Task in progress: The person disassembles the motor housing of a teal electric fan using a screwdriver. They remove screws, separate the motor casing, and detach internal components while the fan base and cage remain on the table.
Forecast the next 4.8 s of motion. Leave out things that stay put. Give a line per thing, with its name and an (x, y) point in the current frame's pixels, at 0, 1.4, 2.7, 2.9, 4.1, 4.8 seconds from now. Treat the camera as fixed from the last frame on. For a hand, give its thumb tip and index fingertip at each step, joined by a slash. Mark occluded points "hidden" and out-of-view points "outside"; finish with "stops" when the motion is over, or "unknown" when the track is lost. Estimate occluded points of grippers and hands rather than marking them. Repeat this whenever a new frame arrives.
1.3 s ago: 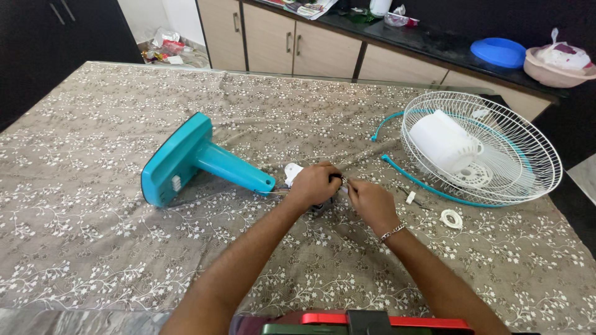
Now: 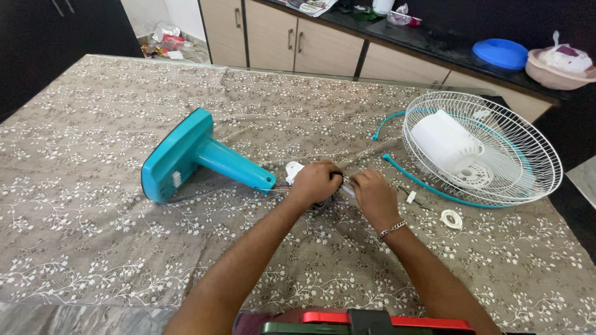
green-handled screwdriver: (349, 179) (367, 188) (362, 186) (362, 186) (350, 173) (378, 180)
black gearbox cover: (339, 180) (339, 180) (339, 180) (339, 180) (339, 182) (363, 187)
white cylindrical pull knob: (348, 191) (348, 191) (348, 191) (348, 191) (349, 194) (376, 191)
right hand: (350, 184)/(353, 180) (361, 190)/(357, 185) (357, 185)/(358, 185) (356, 187)/(358, 182) (343, 181)/(349, 173) (370, 183)/(373, 185)

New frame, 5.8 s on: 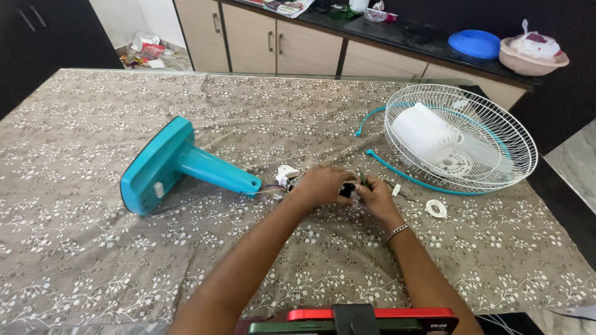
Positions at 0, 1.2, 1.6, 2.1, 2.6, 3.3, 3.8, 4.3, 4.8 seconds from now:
green-handled screwdriver: (363, 182) (388, 184) (394, 180) (382, 186) hidden hidden hidden hidden hidden
black gearbox cover: (347, 190) (344, 178) (341, 173) (342, 174) (342, 177) (349, 176) (351, 171) (351, 177) (348, 176)
left hand: (351, 208)/(351, 180) (348, 185)/(343, 177) (348, 178)/(341, 174) (349, 179)/(343, 173) (351, 191)/(343, 170) (348, 189)/(347, 169) (341, 177)/(345, 167) (345, 172)/(342, 172) (342, 164)/(338, 168)
right hand: (358, 185)/(357, 188) (381, 187)/(386, 182) (389, 182)/(392, 170) (371, 190)/(377, 181) (373, 173)/(361, 176) (364, 174)/(361, 177) (372, 171)/(365, 175) (368, 176)/(363, 173) (362, 183)/(360, 174)

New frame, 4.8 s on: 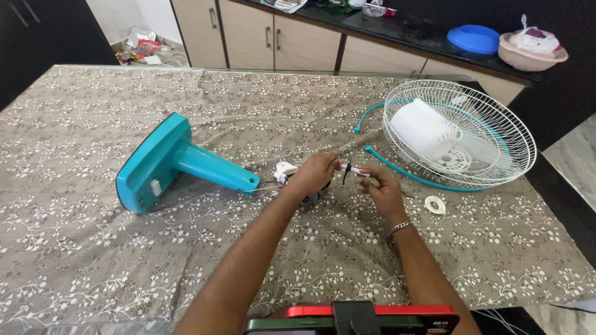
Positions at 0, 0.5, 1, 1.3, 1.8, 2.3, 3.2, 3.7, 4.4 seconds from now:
left hand: (340, 160)/(337, 164) (340, 167)/(341, 167) (341, 164)/(341, 164) (340, 163)/(337, 166) (342, 176)/(341, 170) (338, 169)/(342, 163) (345, 176)/(344, 172) (345, 177)/(344, 171) (347, 172)/(342, 175)
right hand: (361, 179)/(359, 170) (371, 173)/(366, 184) (364, 176)/(364, 172) (367, 175)/(367, 166) (373, 172)/(368, 183) (361, 178)/(362, 171) (365, 174)/(365, 177) stops

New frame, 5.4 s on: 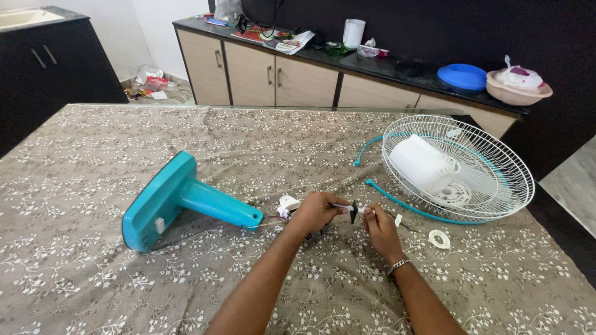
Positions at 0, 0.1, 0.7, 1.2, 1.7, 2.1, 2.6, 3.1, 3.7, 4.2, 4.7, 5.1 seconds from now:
black gearbox cover: (354, 212) (354, 212) (354, 214) (347, 214) (349, 213) (352, 210) (387, 215) (368, 219) (394, 199) (377, 197) (388, 209) (388, 209)
white plastic oscillation shaft: (346, 207) (346, 208) (348, 213) (349, 209) (350, 209) (352, 205) (353, 209) (357, 208) (372, 208) stops
white cylindrical pull knob: (369, 211) (369, 211) (371, 212) (405, 197) (388, 211) (381, 218) stops
left hand: (345, 213)/(348, 203) (344, 214)/(349, 205) (342, 220)/(341, 212) (341, 218)/(339, 209) (342, 217)/(340, 208) (345, 212)/(346, 203) (345, 216)/(347, 206) (352, 214)/(355, 197) (326, 209)/(324, 203) (321, 212)/(314, 203) (316, 244)/(311, 207) (311, 245)/(315, 209)
right hand: (368, 209)/(365, 216) (368, 209)/(365, 217) (367, 211)/(366, 208) (398, 198)/(404, 190) (380, 209)/(388, 202) (366, 210)/(370, 197) (381, 207)/(381, 203) (358, 218)/(354, 218) (385, 195)/(388, 191) (367, 197)/(374, 195) (355, 214)/(363, 209) (361, 209)/(364, 207)

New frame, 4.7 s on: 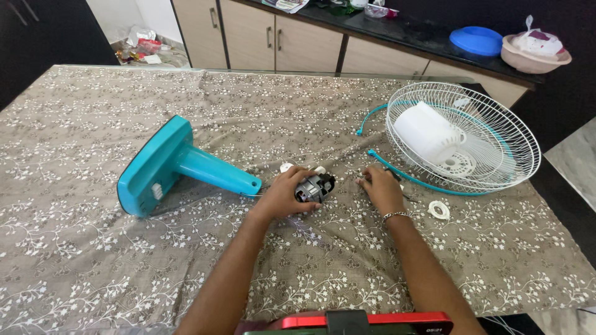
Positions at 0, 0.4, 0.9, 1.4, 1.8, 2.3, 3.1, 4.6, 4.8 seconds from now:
green-handled screwdriver: (380, 193) (380, 193) (380, 193) (382, 191) (368, 182) (352, 183) (349, 186) stops
left hand: (318, 209)/(314, 173) (313, 210)/(318, 174) (313, 210)/(317, 175) (309, 217)/(315, 172) (309, 218)/(312, 172) (316, 214)/(311, 169) (285, 178)/(283, 162) (303, 169)/(287, 162) (303, 167)/(283, 155)
right hand: (357, 181)/(365, 176) (364, 176)/(366, 175) (381, 180)/(389, 182) (373, 189)/(378, 185) (372, 170)/(367, 173) (340, 183)/(345, 186) (333, 185)/(345, 192) (338, 184)/(342, 191) (335, 191)/(338, 189)

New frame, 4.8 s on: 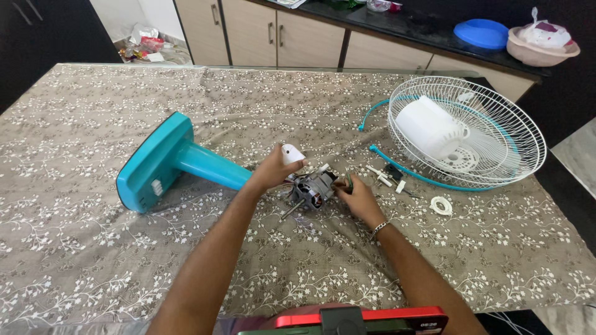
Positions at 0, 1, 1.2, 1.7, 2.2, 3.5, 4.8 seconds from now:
metal fan motor: (314, 189) (307, 185) (308, 184) (308, 184) (307, 189) (308, 178) (299, 163)
green-handled screwdriver: (349, 183) (402, 167) (402, 170) (398, 168) (356, 175) (337, 166) (479, 162)
white plastic neck bracket: (292, 155) (289, 158) (293, 161) (286, 166) (280, 165) (287, 150) (293, 175)
small white gear: (339, 185) (388, 164) (391, 170) hidden hidden hidden hidden
left hand: (303, 163)/(284, 152) (300, 158)/(290, 150) (307, 165)/(300, 156) (289, 157)/(271, 147) (293, 162)/(278, 159) (298, 171)/(286, 142) (300, 187)/(298, 163)
right hand: (335, 187)/(338, 185) (389, 161)/(392, 159) (393, 166)/(399, 166) (391, 163)/(396, 162) (336, 184)/(350, 178) (308, 191)/(331, 164) (468, 165)/(473, 128)

